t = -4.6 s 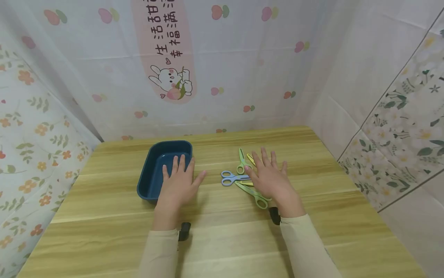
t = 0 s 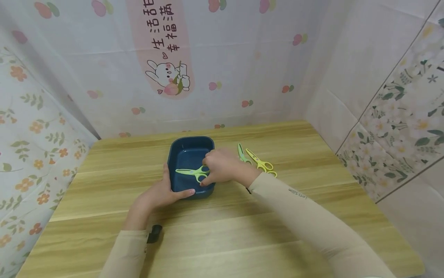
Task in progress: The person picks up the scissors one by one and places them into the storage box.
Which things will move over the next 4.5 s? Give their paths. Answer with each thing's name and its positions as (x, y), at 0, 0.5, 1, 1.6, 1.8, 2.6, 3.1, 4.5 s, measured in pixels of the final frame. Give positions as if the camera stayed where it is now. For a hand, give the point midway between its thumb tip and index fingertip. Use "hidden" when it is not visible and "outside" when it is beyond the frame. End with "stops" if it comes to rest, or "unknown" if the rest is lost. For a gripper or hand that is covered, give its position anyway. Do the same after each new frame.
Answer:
green scissors: (194, 173) (194, 180) (194, 184) stops
right hand: (206, 178) (205, 185) (204, 178) (220, 165) (227, 161) (246, 163) (243, 167) (243, 163)

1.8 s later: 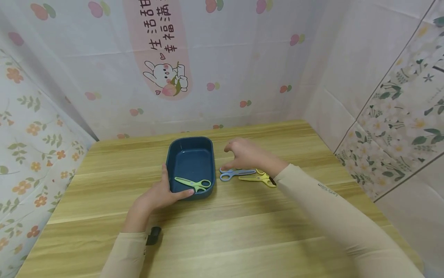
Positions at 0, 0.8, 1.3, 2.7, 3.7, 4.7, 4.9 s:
green scissors: (240, 157) (240, 157) (239, 156) (239, 153) (216, 141) hidden hidden
right hand: (225, 161) (244, 163) (242, 168) (242, 163) (218, 152) (184, 167) (181, 171)

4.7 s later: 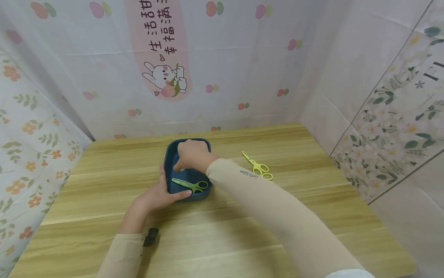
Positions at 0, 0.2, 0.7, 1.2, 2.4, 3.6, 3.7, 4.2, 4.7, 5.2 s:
right hand: (182, 168) (179, 172) (176, 174) (180, 168) (203, 154) (252, 155) (255, 156) (260, 163) (261, 171) (257, 168)

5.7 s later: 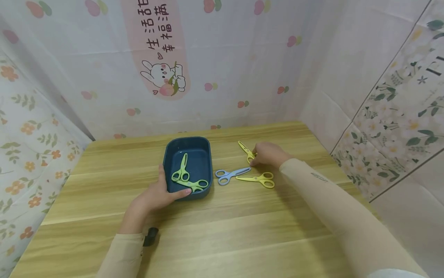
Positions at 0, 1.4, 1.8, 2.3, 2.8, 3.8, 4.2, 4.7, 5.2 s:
yellow scissors: (250, 154) (249, 154) (249, 154) (250, 154) (250, 154) (241, 147) (224, 141) (200, 147) (193, 161)
right hand: (254, 161) (255, 165) (255, 164) (255, 164) (255, 164) (245, 158) (229, 152) (207, 158) (201, 170)

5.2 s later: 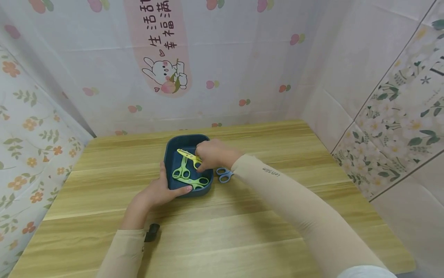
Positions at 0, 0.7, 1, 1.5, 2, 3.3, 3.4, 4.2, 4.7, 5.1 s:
yellow scissors: (257, 177) (257, 177) (257, 177) (257, 177) (257, 177) (257, 177) (257, 177) (257, 176) (247, 166) (229, 155)
right hand: (202, 168) (199, 168) (201, 161) (211, 155) (225, 158) (269, 183) (269, 183) (271, 184) (258, 173) (239, 162)

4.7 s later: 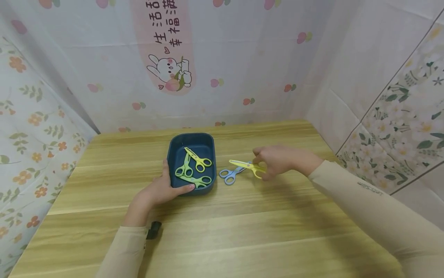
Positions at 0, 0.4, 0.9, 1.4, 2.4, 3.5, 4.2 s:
yellow scissors: (250, 166) (232, 154) (203, 150) (195, 162) stops
right hand: (262, 173) (243, 162) (213, 159) (205, 170) (201, 165) (227, 161) (229, 179)

